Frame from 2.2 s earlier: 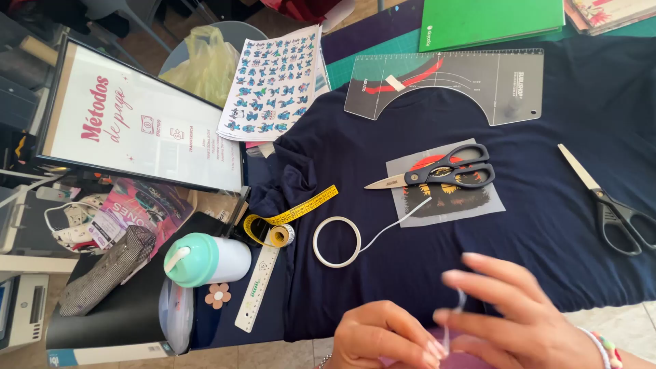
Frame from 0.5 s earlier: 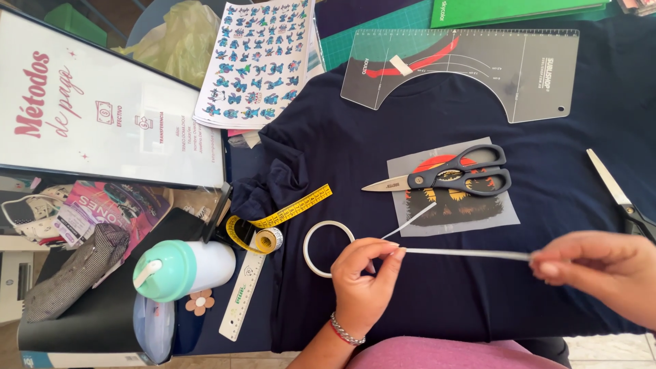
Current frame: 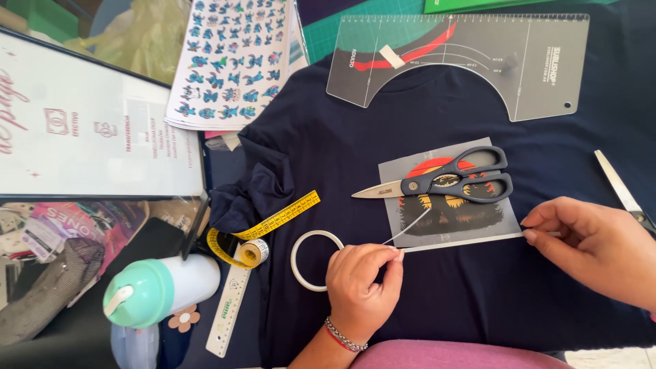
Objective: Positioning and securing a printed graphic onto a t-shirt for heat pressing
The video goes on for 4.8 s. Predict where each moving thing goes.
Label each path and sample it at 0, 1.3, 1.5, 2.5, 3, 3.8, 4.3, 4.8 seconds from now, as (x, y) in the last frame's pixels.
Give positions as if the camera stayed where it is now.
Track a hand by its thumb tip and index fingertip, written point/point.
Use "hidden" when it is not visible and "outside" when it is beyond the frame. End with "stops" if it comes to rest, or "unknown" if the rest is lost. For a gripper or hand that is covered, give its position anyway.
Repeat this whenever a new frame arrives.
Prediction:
left hand: (395, 251)/(398, 256) (397, 244)/(397, 253) (397, 244)/(397, 252) (394, 251)/(398, 254) (395, 252)/(396, 256) (397, 258)/(407, 254) (452, 328)/(434, 260) (405, 235)/(401, 212)
right hand: (534, 240)/(527, 230) (530, 243)/(532, 239) (531, 244)/(531, 240) (527, 238)/(543, 220) (474, 275)/(442, 244) (554, 258)/(538, 229) (563, 252)/(541, 230) (564, 250)/(544, 230)

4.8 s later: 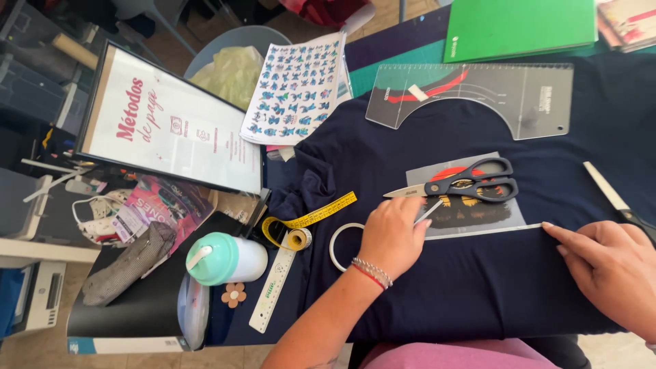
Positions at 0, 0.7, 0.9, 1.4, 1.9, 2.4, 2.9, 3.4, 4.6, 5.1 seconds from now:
black-handled scissors: (625, 213) (625, 213) (625, 213) (625, 213) (625, 213) (616, 200) hidden hidden (401, 315) (459, 278)
thin white tape roll: (351, 247) (351, 247) (351, 247) (351, 247) (352, 250) (359, 257) stops
strip of white tape: hidden hidden hidden hidden hidden hidden hidden hidden (307, 292) (409, 243)
left hand: (426, 223)/(423, 205) (413, 230)/(415, 220) (416, 231)/(417, 232) (394, 290)/(395, 286) (332, 365)/(328, 364) (338, 334)/(336, 338) (317, 336)/(324, 331) (318, 338)/(326, 343) (291, 318)/(303, 322) (410, 265)/(411, 264)
right hand: (567, 245)/(547, 227) (434, 267)/(434, 227) (452, 268)/(450, 232) (473, 265)/(431, 246) (387, 258)/(367, 250) (603, 226)/(600, 232) unknown

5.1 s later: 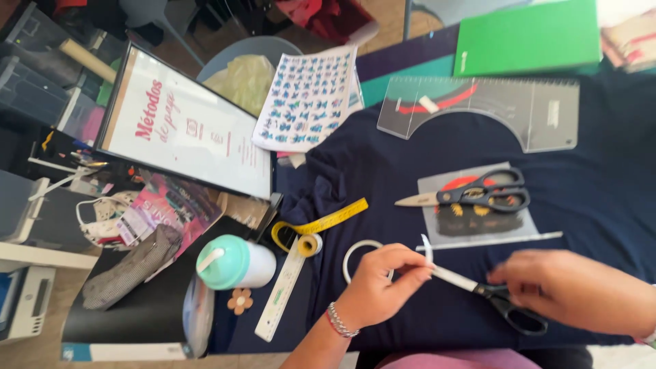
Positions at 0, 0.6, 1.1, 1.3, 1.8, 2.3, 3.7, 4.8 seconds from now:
strip of white tape: (426, 249) (466, 182) (467, 153) (482, 149) (466, 167) stops
left hand: (428, 271)/(429, 270) (450, 206)/(455, 184) (474, 173)/(481, 158) (450, 173)/(458, 170) (427, 176)/(430, 174) (430, 174)/(427, 181) stops
right hand: (516, 298)/(486, 279) (493, 167)/(494, 169) (492, 135)/(493, 133) (519, 127)/(520, 127) (507, 156)/(509, 159) (502, 163)/(503, 166) (502, 170)/(506, 173) (505, 166)/(510, 172)

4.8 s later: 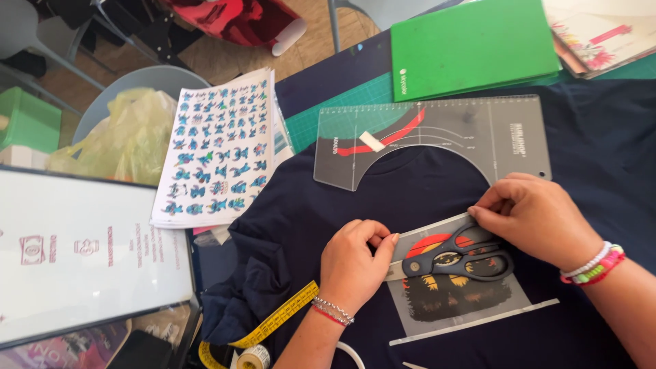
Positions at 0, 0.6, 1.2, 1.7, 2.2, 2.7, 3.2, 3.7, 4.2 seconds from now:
thin white tape roll: (346, 357) (346, 357) (346, 357) (346, 357) (346, 357) (346, 357) (346, 357) (346, 357) outside
strip of white tape: (434, 225) (410, 233) (439, 225) (437, 224) (424, 226) stops
left hand: (393, 237)/(387, 245) (393, 239)/(385, 242) (393, 240)/(384, 250) (393, 242)/(383, 250) (405, 250)/(414, 219) (391, 302)/(375, 247) outside outside outside
right hand: (475, 212)/(483, 218) (452, 245)/(431, 238) (509, 235)/(493, 213) (500, 240)/(479, 216) (485, 251)/(459, 219) (487, 241)/(462, 215) (516, 262)/(498, 236) outside outside

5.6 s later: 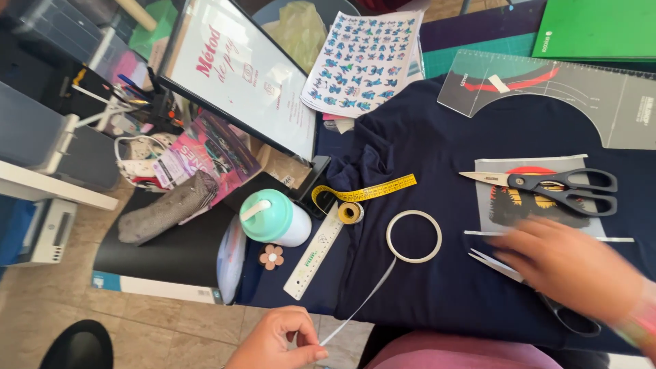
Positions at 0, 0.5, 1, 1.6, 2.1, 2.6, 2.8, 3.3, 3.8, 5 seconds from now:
grey-handled kitchen scissors: (541, 184) (541, 184) (541, 184) (541, 184) (541, 184) (541, 184) (541, 184) (552, 161) (629, 121) (629, 121)
black-handled scissors: (533, 287) (541, 287) (524, 285) (423, 283) (412, 289) (537, 287) (544, 283) (520, 264) stops
strip of white tape: hidden hidden hidden hidden (373, 337) (418, 308) (440, 287) (509, 248) (498, 198) (476, 178)
left hand: (329, 350)/(311, 351) (321, 334)/(305, 337) (321, 337)/(304, 342) (324, 342)/(308, 344) (328, 356)/(311, 354) (384, 325)/(368, 323) (409, 303)/(394, 301) (479, 280)/(470, 275) (500, 255)/(483, 249) (499, 234)/(480, 232)
right hand: (506, 261)/(494, 246) (590, 316)/(565, 270) (567, 297)/(539, 262) (455, 276)/(437, 256) (446, 281)/(428, 275) (553, 321)/(551, 285) (578, 310)/(552, 280) (537, 187)/(531, 164) (524, 165)/(514, 158) (485, 160)/(484, 165)

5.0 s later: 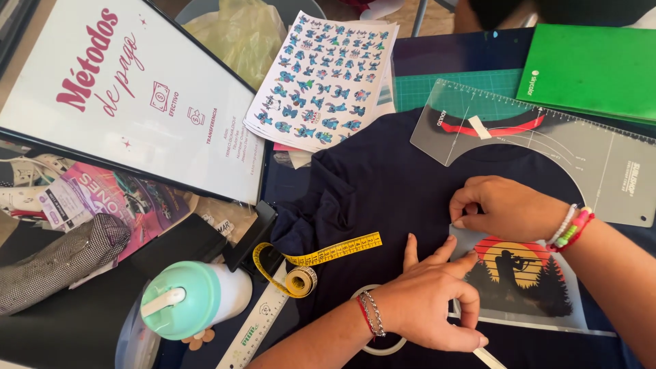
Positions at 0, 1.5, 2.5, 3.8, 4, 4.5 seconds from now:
strip of white tape: (452, 251) (452, 246) (500, 255) (502, 262) stops
left hand: (482, 346)/(457, 335) (466, 331)/(457, 320) (467, 275)/(448, 275) (499, 283)/(492, 263) (495, 274)/(493, 260) (486, 273)/(493, 262)
right hand: (462, 222)/(460, 227) (453, 219)/(457, 212) (529, 227)/(525, 219) (503, 276)/(503, 266) (519, 271)/(506, 263) (518, 259)/(515, 249)

